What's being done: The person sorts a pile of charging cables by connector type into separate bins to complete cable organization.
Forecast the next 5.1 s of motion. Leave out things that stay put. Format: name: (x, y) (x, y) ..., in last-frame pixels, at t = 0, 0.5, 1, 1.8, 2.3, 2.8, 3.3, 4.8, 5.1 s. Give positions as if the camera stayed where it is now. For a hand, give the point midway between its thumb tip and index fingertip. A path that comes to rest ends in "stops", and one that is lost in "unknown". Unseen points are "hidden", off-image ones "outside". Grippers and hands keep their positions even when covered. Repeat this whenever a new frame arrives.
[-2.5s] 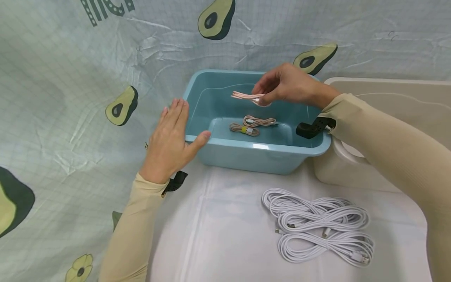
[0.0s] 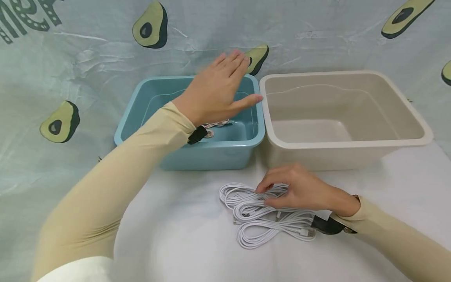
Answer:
white coiled cable: (269, 209) (269, 209) (270, 210) (272, 211) (272, 210) (272, 211) (272, 211) (284, 198) (289, 187)
left hand: (251, 79) (282, 82) (276, 93) stops
right hand: (258, 200) (258, 206) (257, 211) (261, 211) (261, 210) (262, 212) (261, 210) (279, 197) (283, 186)

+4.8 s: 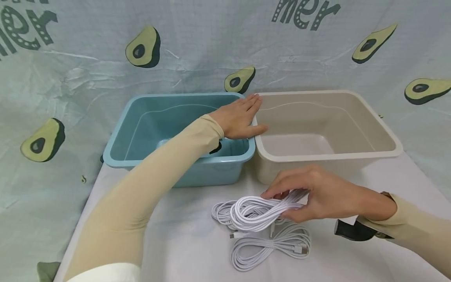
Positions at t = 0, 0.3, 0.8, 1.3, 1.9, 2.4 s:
white coiled cable: (275, 208) (279, 197) (292, 159) (305, 124) (314, 104) (312, 106)
right hand: (270, 208) (273, 197) (285, 161) (297, 123) (305, 101) (302, 103)

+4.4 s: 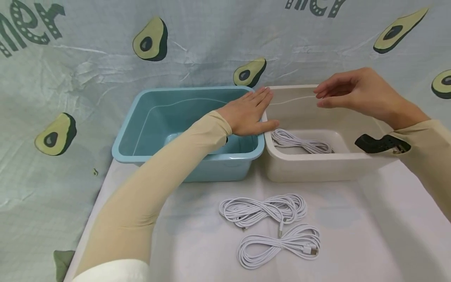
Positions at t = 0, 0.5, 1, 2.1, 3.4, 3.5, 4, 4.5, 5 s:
white coiled cable: (280, 244) (280, 244) (280, 244) (280, 244) (277, 245) (276, 245) (268, 248) stops
right hand: (315, 101) (305, 118) (290, 155) (264, 239) (266, 247) (264, 248) (254, 250) (253, 253) (254, 254)

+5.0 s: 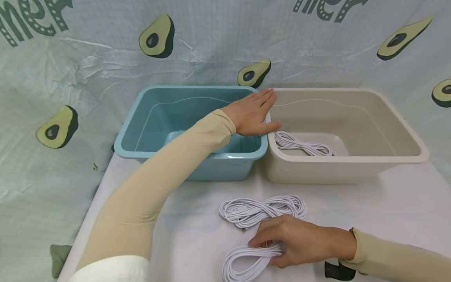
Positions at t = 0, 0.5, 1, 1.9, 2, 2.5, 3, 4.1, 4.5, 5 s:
white coiled cable: (271, 251) (276, 236) (285, 216) (318, 139) (321, 130) (330, 107) (328, 95) (317, 99) (314, 108) (307, 134)
right hand: (255, 256) (263, 237) (276, 218) (314, 132) (316, 124) (326, 103) (324, 95) (312, 98) (314, 97) (315, 95)

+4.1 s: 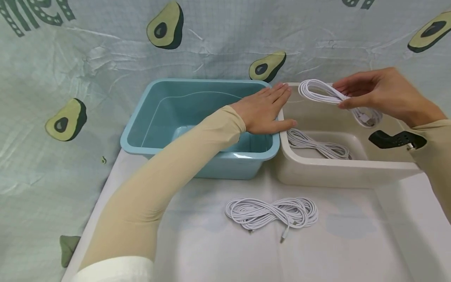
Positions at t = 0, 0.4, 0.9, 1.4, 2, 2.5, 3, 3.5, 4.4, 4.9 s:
white coiled cable: (341, 99) (337, 110) (325, 141) stops
right hand: (333, 95) (335, 95) (336, 92) (333, 93) (332, 97) (315, 121) (303, 162) (285, 200) (262, 208) (261, 209)

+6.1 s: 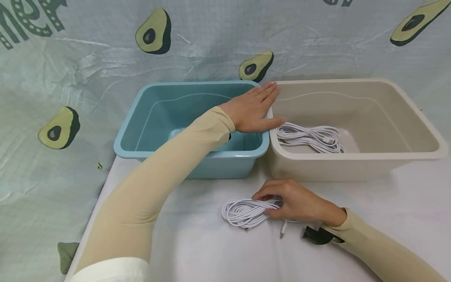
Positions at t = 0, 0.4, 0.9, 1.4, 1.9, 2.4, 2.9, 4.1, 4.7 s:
white coiled cable: (266, 207) (268, 204) (279, 205) (299, 193) (327, 146) (344, 107) (348, 90) (340, 94) (315, 133)
right hand: (255, 206) (259, 204) (272, 206) (295, 195) (333, 148) (345, 107) (347, 91) (337, 93) (335, 92)

